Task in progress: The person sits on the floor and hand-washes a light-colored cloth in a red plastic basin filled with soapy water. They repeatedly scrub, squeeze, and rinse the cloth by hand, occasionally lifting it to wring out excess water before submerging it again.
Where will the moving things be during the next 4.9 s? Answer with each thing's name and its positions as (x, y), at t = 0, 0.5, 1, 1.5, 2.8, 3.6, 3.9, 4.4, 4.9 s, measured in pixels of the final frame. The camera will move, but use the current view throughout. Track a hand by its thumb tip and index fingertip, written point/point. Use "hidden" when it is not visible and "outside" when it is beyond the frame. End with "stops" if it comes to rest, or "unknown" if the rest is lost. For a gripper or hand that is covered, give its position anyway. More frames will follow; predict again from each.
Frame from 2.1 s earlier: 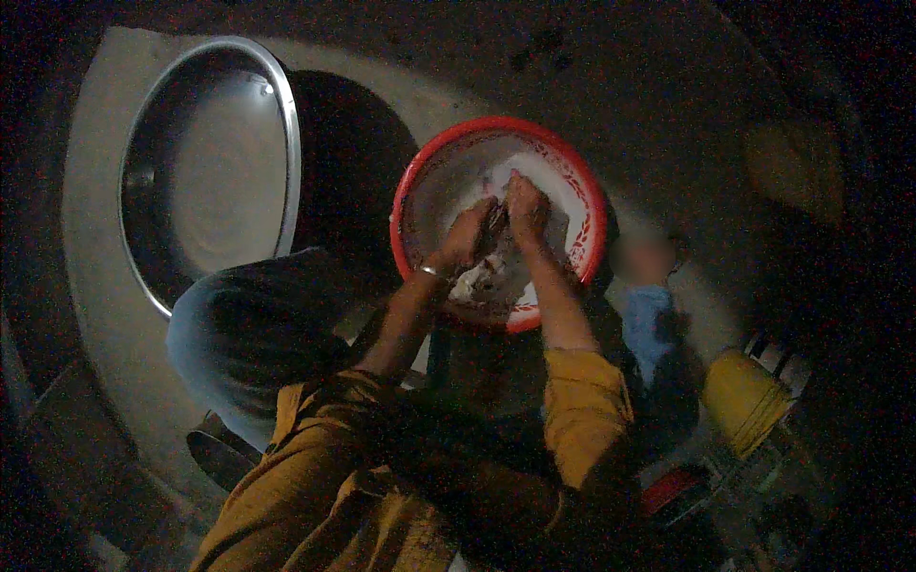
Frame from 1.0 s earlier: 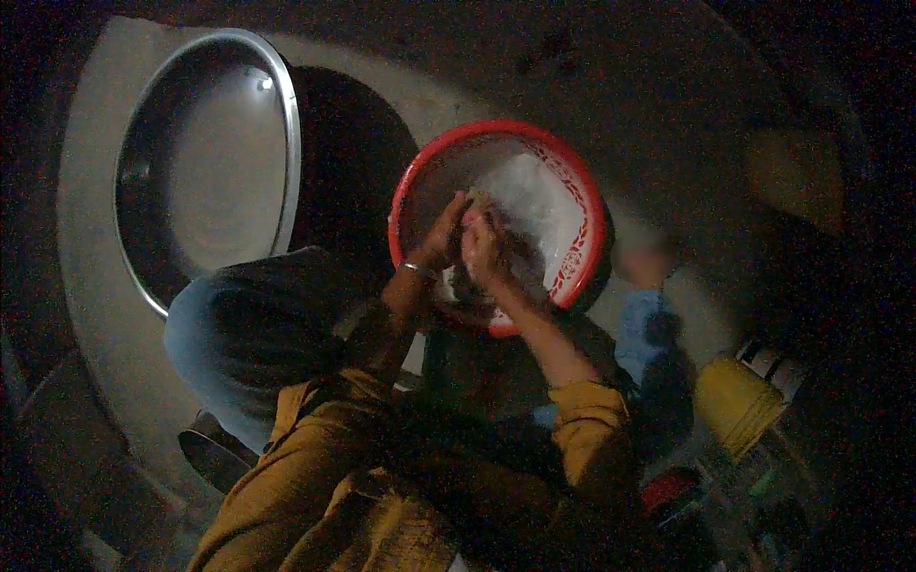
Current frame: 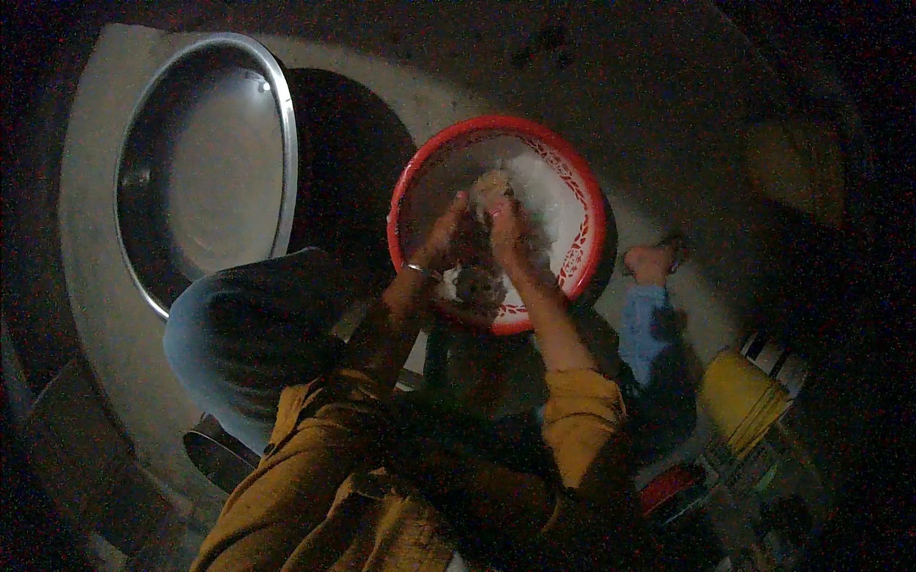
tan patterned cloth: (490, 193) (497, 221) (496, 208) (480, 217) (495, 222) (507, 217) (507, 229) (624, 225) (622, 224)
left hand: (455, 191)/(488, 206) (476, 224)/(481, 225) (465, 195)/(493, 203) (480, 217)/(488, 216) (481, 193)/(492, 189) (476, 178)/(515, 193) (489, 204)/(520, 209) (415, 199)/(375, 184) (462, 253)/(456, 230)
right hand: (477, 210)/(479, 208) (505, 195)/(506, 186) (507, 211)/(508, 202) (481, 223)/(481, 215) (499, 204)/(492, 197) (510, 195)/(508, 181) (509, 194)/(499, 205) (601, 201)/(599, 200) (482, 278)/(480, 254)

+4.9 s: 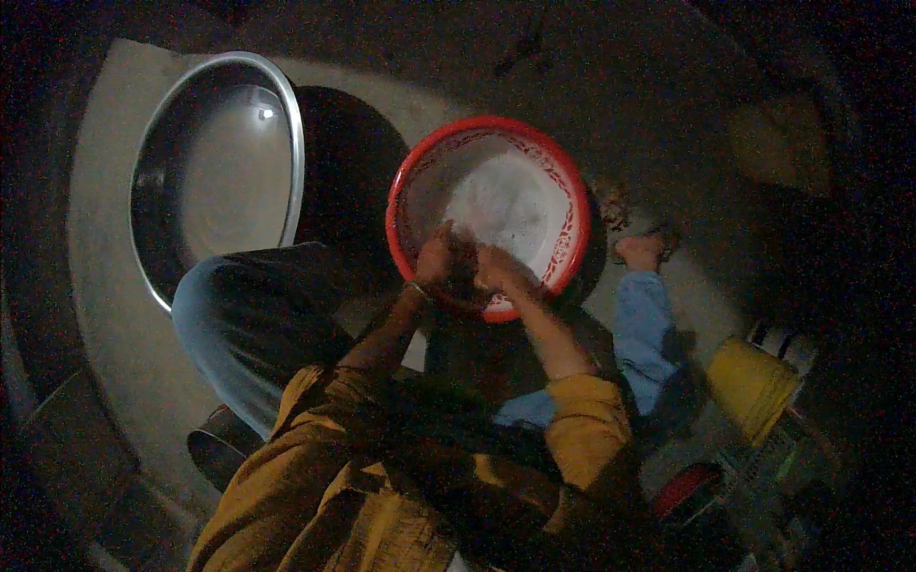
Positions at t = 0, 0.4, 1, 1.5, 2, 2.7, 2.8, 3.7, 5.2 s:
off-white patterned cloth: (464, 267) (493, 226) (474, 226) (498, 215) (487, 208) (455, 210) (455, 215) (437, 236) (483, 221)
left hand: (454, 243)/(448, 221) (457, 211)/(462, 212) (461, 209)/(473, 224) (482, 222)/(480, 223) (437, 210)/(424, 203) (441, 190)/(464, 190) (439, 193)/(464, 195) (430, 197)/(463, 202) (464, 205)/(479, 217)
right hand: (475, 268)/(473, 245) (489, 226)/(502, 207) (477, 212)/(481, 204) (511, 219)/(520, 207) (535, 215)/(546, 216) (447, 242)/(453, 227) (433, 263)/(438, 245) (427, 258)/(434, 247) (485, 193)/(494, 187)

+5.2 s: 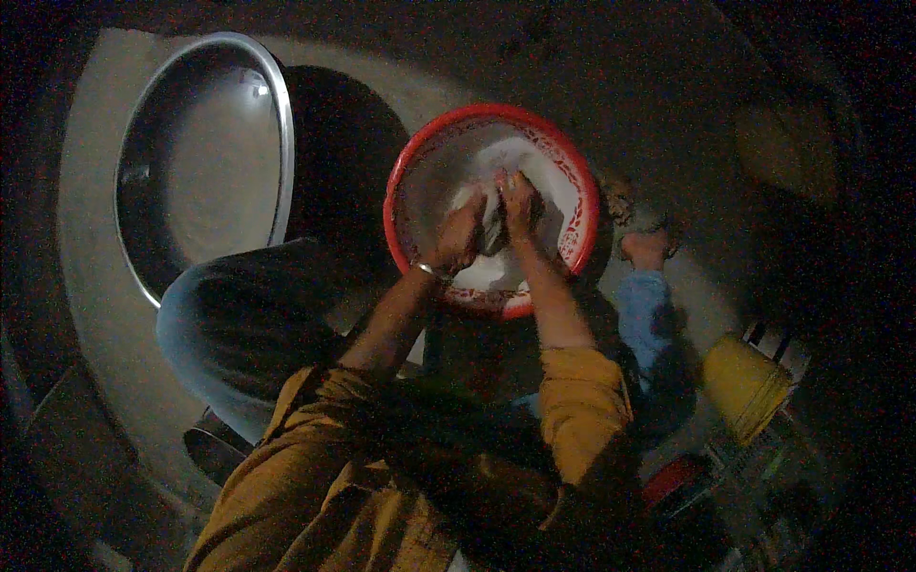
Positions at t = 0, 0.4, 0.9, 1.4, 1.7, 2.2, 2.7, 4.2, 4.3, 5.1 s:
off-white patterned cloth: (487, 216) (462, 203) (487, 193) (476, 203) (483, 192) (481, 204) (485, 201) (483, 220) (484, 219) (460, 241)
left hand: (469, 197)/(484, 210) (445, 180)/(473, 192) (479, 187)/(482, 198) (471, 214)/(477, 210) (476, 214)/(484, 210) (455, 199)/(461, 191) (462, 208)/(438, 185) (445, 231)/(454, 224) (446, 237)/(453, 229) (452, 229)/(461, 220)
right hand: (491, 186)/(501, 180) (463, 224)/(472, 215) (496, 168)/(499, 172) (490, 217)/(496, 205) (494, 203)/(501, 191) (523, 201)/(526, 198) (509, 210)/(522, 194) (442, 239)/(445, 230) (446, 234)/(450, 226) (429, 263)/(434, 254)

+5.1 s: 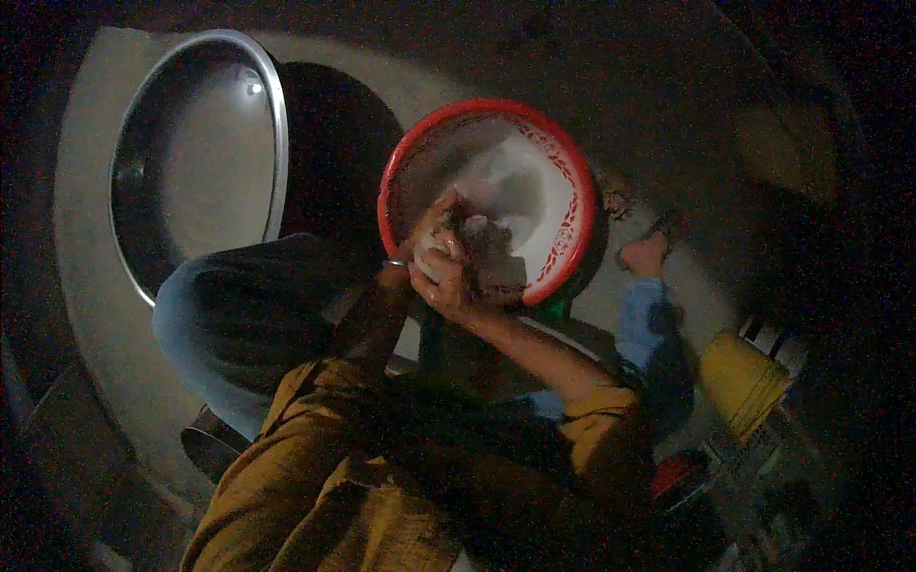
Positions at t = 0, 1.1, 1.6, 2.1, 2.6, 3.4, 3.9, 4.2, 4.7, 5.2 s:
off-white patterned cloth: (454, 240) (461, 225) (474, 200) (457, 225) (478, 204) (490, 221) (476, 202) (485, 193) (504, 192) (489, 190)
left hand: (445, 229)/(453, 218) (416, 249)/(428, 239) (421, 185)/(450, 197) (416, 239)/(434, 242) (447, 195)/(467, 209) (486, 217)/(487, 220) (477, 201)/(476, 187) (475, 192)/(482, 186) (453, 198)/(441, 189) (455, 185)/(465, 184)
right hand: (422, 264)/(427, 256) (434, 242)/(433, 230) (494, 198)/(513, 176) (422, 241)/(427, 222) (502, 200)/(524, 176) (478, 184)/(488, 178) (507, 203)/(496, 184) (505, 185)/(514, 177) (532, 218)/(567, 196) (509, 214)/(527, 192)

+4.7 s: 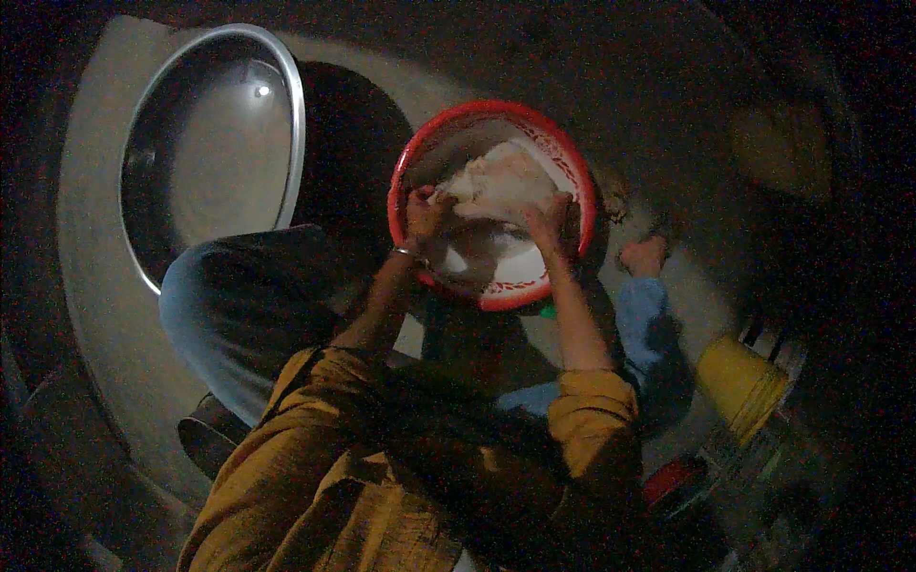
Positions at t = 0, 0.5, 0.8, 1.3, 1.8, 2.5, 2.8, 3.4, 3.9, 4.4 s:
off-white patterned cloth: (497, 186) (482, 184) (474, 196) (484, 191) (458, 218) (452, 199) (460, 206) (456, 209) (457, 194) (457, 204)
left hand: (447, 196)/(434, 188) (449, 180)/(458, 181) (429, 184)/(448, 192) (436, 174)/(454, 183) (432, 226)/(446, 230) (427, 184)/(459, 186) (423, 217)/(442, 219) (429, 185)/(455, 190) (413, 223)/(435, 230) (431, 176)/(455, 186)
right hand: (526, 210)/(559, 186) (503, 208)/(519, 185) (466, 243)/(469, 226) (509, 188)/(524, 164) (424, 238)/(432, 222) (438, 225)/(446, 198) (431, 223)/(437, 199) (444, 221)/(453, 193) (460, 181)/(461, 169) (446, 219)/(451, 218)

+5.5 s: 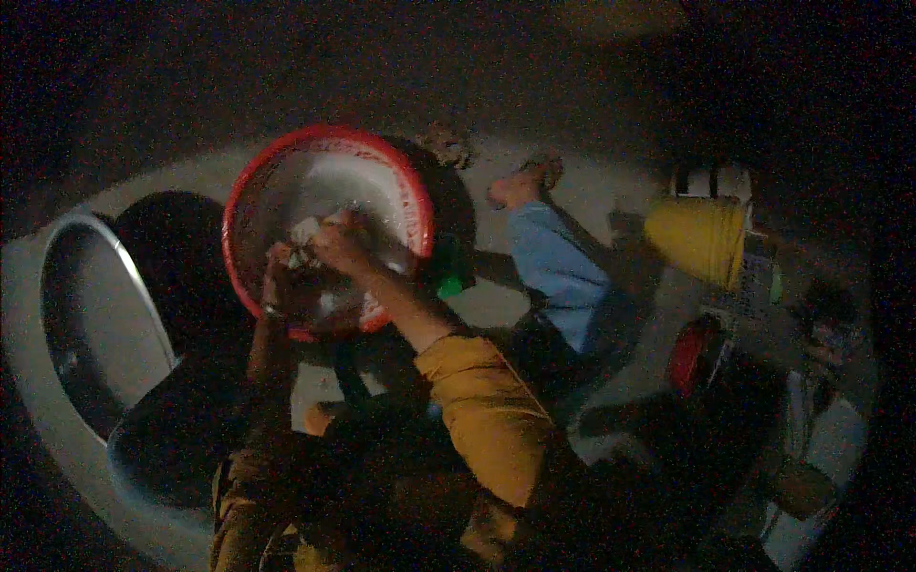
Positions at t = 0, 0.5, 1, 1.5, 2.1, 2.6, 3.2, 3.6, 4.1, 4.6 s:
off-white patterned cloth: (308, 239) (297, 260) (307, 249) (315, 245) (317, 246) (317, 231) (319, 227) (298, 271) (322, 233) (296, 262)
left hand: (262, 270)/(278, 266) (271, 260)/(288, 256) (288, 249)/(306, 248) (299, 228)/(319, 229) (317, 250)/(318, 233) (286, 245)/(269, 216) (308, 240)/(281, 230) (281, 263)/(295, 253) (280, 237)/(306, 233) (281, 272)/(308, 267)
right hand: (313, 242)/(316, 229) (284, 260)/(286, 248) (314, 247)/(321, 231) (304, 218)/(308, 219) (326, 225)/(332, 216) (349, 228)/(342, 216) (343, 245)/(342, 222) (280, 310)/(275, 291) (344, 217)/(354, 182) (270, 288)/(273, 277)

